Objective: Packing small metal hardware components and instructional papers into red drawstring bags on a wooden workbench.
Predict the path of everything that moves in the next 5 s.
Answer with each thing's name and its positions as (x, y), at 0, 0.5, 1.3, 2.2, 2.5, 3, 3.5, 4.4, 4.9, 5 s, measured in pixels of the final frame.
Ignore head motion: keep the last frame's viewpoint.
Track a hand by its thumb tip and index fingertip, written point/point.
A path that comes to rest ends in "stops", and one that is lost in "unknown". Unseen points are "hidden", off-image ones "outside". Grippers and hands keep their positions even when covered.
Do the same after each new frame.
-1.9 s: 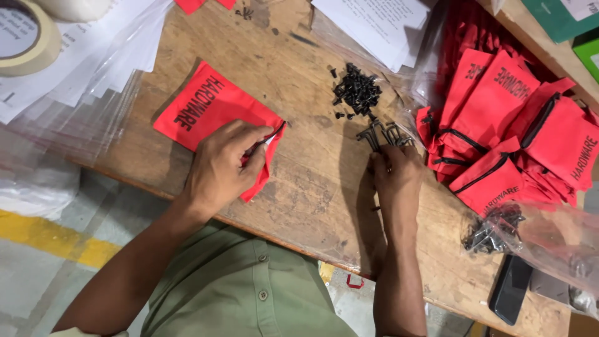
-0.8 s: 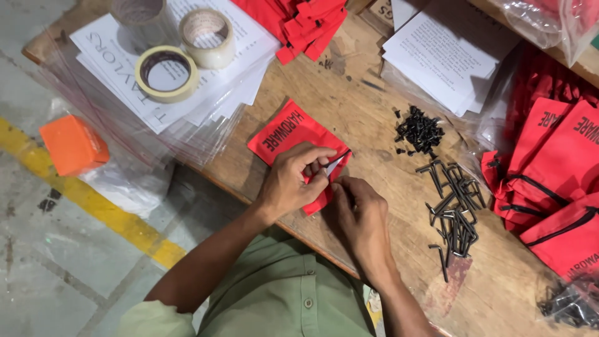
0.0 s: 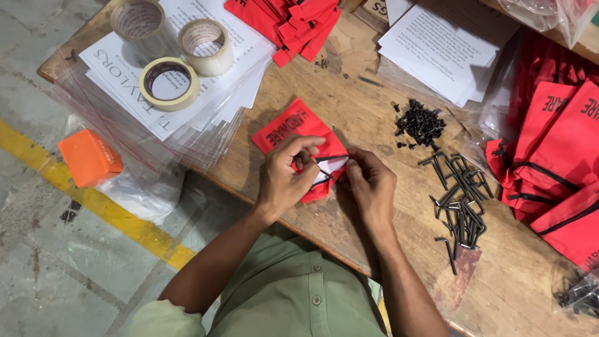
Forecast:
red HARDWARE zip pouch: (298, 136) (304, 131) (292, 133) (296, 132) (300, 132) (291, 136) (280, 126) (282, 125) (278, 135) (278, 135)
left hand: (314, 163)/(323, 142) (312, 154)/(318, 136) (307, 161)/(314, 144) (304, 155)/(307, 135) (305, 160)/(311, 136) (302, 160)/(309, 140) (287, 143)/(282, 126) (293, 154)/(302, 147) (377, 150)/(386, 142) (372, 143)/(387, 144)
right hand: (352, 162)/(350, 151) (351, 181)/(346, 171) (331, 189)/(323, 165) (334, 193)/(323, 167) (328, 198)/(310, 165) (317, 202)/(315, 167) (317, 195)/(313, 164) (360, 179)/(356, 156) (410, 149)/(408, 139) (412, 145)/(411, 134)

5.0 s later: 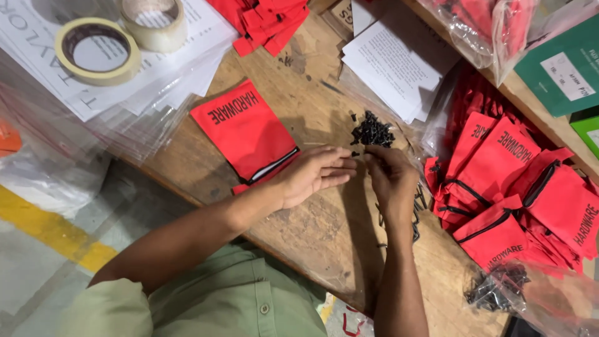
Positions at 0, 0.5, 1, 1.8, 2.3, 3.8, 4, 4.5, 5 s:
left hand: (337, 151)/(348, 154) (317, 133)/(338, 146) (317, 131)/(338, 144) (325, 138)/(342, 141) (320, 131)/(342, 139) (324, 160)/(344, 138) (323, 156)/(343, 137) (320, 150)/(343, 137) (316, 141)/(343, 137)
right hand: (373, 158)/(373, 147) (363, 157)/(363, 152) (356, 146)/(361, 143) (375, 153)/(382, 140) (387, 158)/(388, 152) (383, 158)/(385, 150) (395, 161)/(396, 149) (386, 160)/(393, 154) (377, 156)/(377, 149)

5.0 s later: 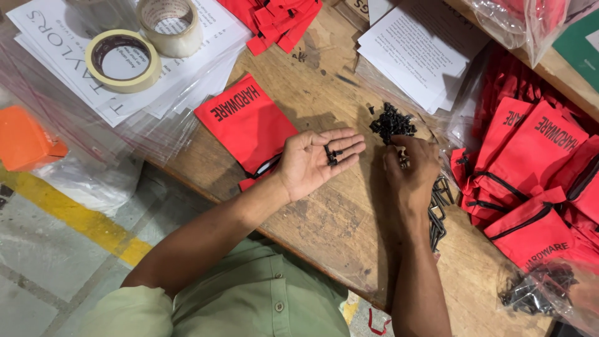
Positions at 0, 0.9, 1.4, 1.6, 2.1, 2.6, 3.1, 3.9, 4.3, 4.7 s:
handful of small black screws: (331, 155) (334, 159) (341, 160) (339, 160) (339, 161) (331, 150) (335, 159) (343, 175) (338, 175) (334, 173)
left hand: (324, 136)/(354, 132) (320, 119)/(357, 139) (322, 118)/(360, 144) (320, 117)/(357, 144) (323, 117)/(362, 144) (316, 124)/(344, 127) (367, 160)/(381, 156) (268, 154)/(266, 149) (274, 151)/(268, 148) (273, 149)/(267, 146)
right hand: (390, 150)/(390, 142) (401, 159)/(401, 156) (360, 158)/(359, 151) (364, 159)/(357, 146) (350, 163)/(351, 148) (397, 146)/(390, 133) (367, 161)/(347, 147) (402, 170)/(340, 144) (393, 168)/(334, 143) (384, 166)/(331, 142)

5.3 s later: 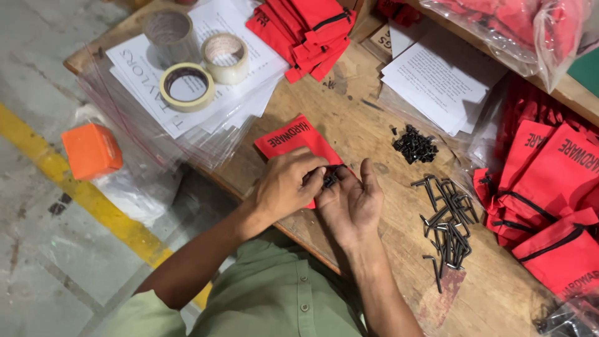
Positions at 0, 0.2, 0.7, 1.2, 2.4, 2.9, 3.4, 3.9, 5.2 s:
red HARDWARE zip pouch: (299, 150) (332, 155) (337, 158) (321, 160) (306, 170) (314, 170) (314, 175) (305, 168) outside
left hand: (323, 171)/(326, 163) (324, 159)/(328, 149) (326, 168)/(330, 159) (301, 199)/(318, 185) (306, 221)/(314, 196) (311, 212)/(321, 207) (313, 223)/(311, 222) (297, 203)/(293, 199) (305, 212)/(288, 205)
right hand: (370, 159)/(329, 160) (386, 152)/(328, 150) (390, 157)/(334, 150) (318, 219)/(316, 201) (326, 204)/(328, 205) (337, 198)/(338, 199) (342, 194)/(343, 195) (350, 193)/(367, 160) (417, 22)/outside

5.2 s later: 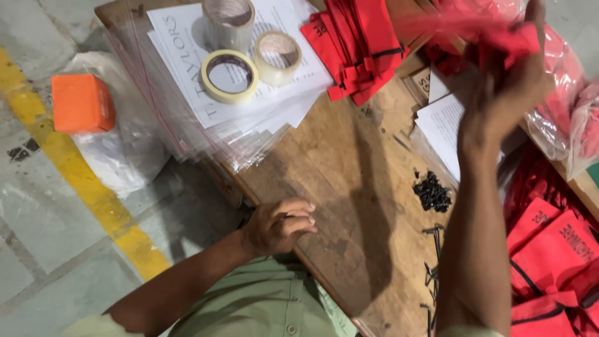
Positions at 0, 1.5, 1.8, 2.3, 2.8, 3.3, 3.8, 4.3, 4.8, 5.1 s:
red HARDWARE zip pouch: (482, 36) (365, 18) (370, 27) (388, 45) stops
white printed Swoon instruction sheet: (445, 131) (445, 131) (445, 131) (445, 131) (445, 131) (445, 131) (445, 131) (487, 125) (453, 135) (363, 177)
left hand: (317, 228)/(307, 222) (305, 231)/(314, 226) (311, 218)/(311, 211) (322, 220)/(324, 207) (335, 221)/(335, 206) (364, 221)/(364, 210) (360, 217)/(359, 209) (363, 220)/(364, 210) (371, 213)/(367, 186) (354, 183)/(334, 141)
right hand: (489, 73)/(538, 1) (345, 27)/outside (354, 33)/outside (507, 242)/(513, 239) (455, 241)/(460, 231) (463, 154)/(465, 142) (412, 125)/(416, 102) (432, 109)/(430, 100) (468, 89)/(456, 90) (360, 130)/(350, 117)

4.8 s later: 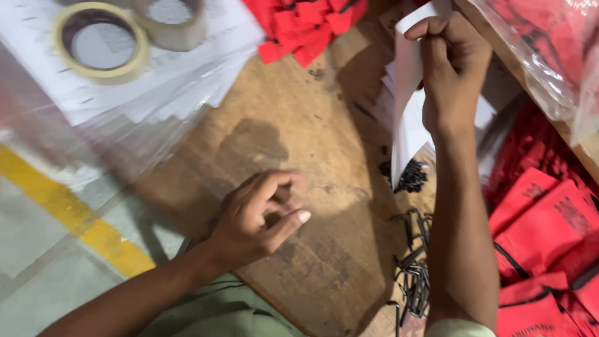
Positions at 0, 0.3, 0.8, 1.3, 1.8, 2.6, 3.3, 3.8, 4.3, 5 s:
white printed Swoon instruction sheet: (410, 103) (256, 199) (231, 192) (268, 190) (206, 203) (212, 199) (223, 200) (228, 202) (229, 205) (223, 207)
left hand: (305, 216)/(301, 181) (278, 183)/(248, 129) (172, 190)/(177, 182) (202, 187)/(216, 164) (179, 168)/(204, 156) (190, 170)/(201, 146) (201, 172)/(202, 150) (194, 172)/(200, 150) (196, 175)/(198, 147) (208, 168)/(213, 147)
right hand: (431, 35)/(414, 39) (261, 119)/(246, 99) (329, 175)/(341, 133) (332, 192)/(334, 168) (264, 241)/(234, 200) (256, 239)/(231, 205) outside outside unknown

